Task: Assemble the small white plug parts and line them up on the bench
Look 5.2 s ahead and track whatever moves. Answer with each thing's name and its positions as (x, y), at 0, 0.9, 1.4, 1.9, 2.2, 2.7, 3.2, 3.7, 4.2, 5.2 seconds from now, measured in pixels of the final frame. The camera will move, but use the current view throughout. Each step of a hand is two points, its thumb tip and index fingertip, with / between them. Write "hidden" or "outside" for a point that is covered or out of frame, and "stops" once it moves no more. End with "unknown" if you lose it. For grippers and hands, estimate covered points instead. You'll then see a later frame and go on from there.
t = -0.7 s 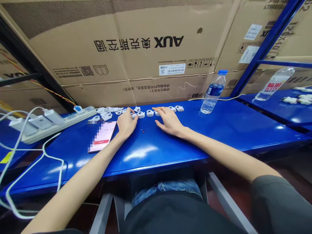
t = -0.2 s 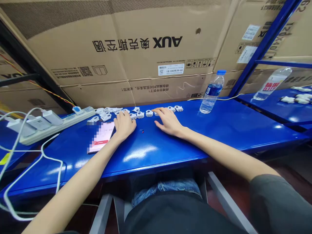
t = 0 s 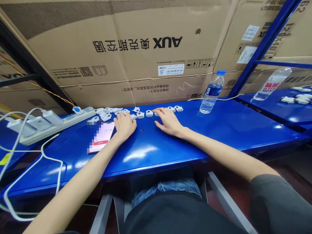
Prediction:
small white plug part: (134, 116) (153, 115) (153, 116) (153, 117) stops
left hand: (132, 120)/(130, 117) (149, 119)/(149, 117) (145, 118)/(147, 115) (141, 129)/(144, 128) (142, 131)/(144, 131) (144, 121)/(145, 120) (146, 119)/(147, 120) (145, 120)/(146, 121) (146, 121)/(149, 121) (148, 117)/(149, 117)
right hand: (156, 121)/(152, 112) (154, 122)/(152, 106) (155, 121)/(154, 106) (153, 123)/(153, 109) (153, 123)/(153, 109) (153, 124)/(151, 111) stops

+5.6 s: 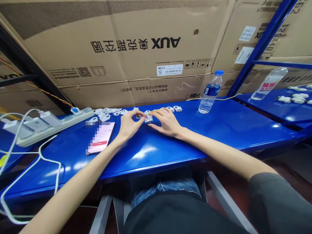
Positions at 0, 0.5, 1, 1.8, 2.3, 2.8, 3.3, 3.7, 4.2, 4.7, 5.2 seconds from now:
small white plug part: (149, 118) (149, 119) (150, 117) (150, 117) (150, 117) (150, 116) (131, 112) (130, 117) stops
left hand: (145, 116)/(145, 116) (145, 116)/(146, 116) (147, 121)/(148, 117) (147, 120)/(146, 115) (147, 120)/(146, 117) (147, 119)/(148, 117) (129, 115)/(131, 114) (127, 118)/(129, 118) (127, 118)/(129, 117) (142, 117)/(140, 116) (153, 127)/(148, 119)
right hand: (149, 124)/(147, 116) (150, 123)/(149, 116) (149, 122)/(151, 115) (150, 122)/(152, 117) (150, 121)/(152, 117) (151, 122)/(152, 117) (154, 121)/(153, 117) (156, 123)/(156, 118) (155, 123)/(156, 115) (156, 122)/(159, 115) (153, 127)/(160, 120)

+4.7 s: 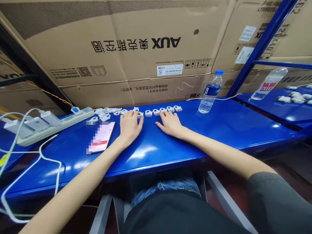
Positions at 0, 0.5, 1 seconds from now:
left hand: (142, 117)/(140, 115) (153, 127)/(148, 119) (159, 131)/(150, 121)
right hand: (156, 122)/(159, 115) (153, 127)/(160, 120) (154, 128)/(160, 117)

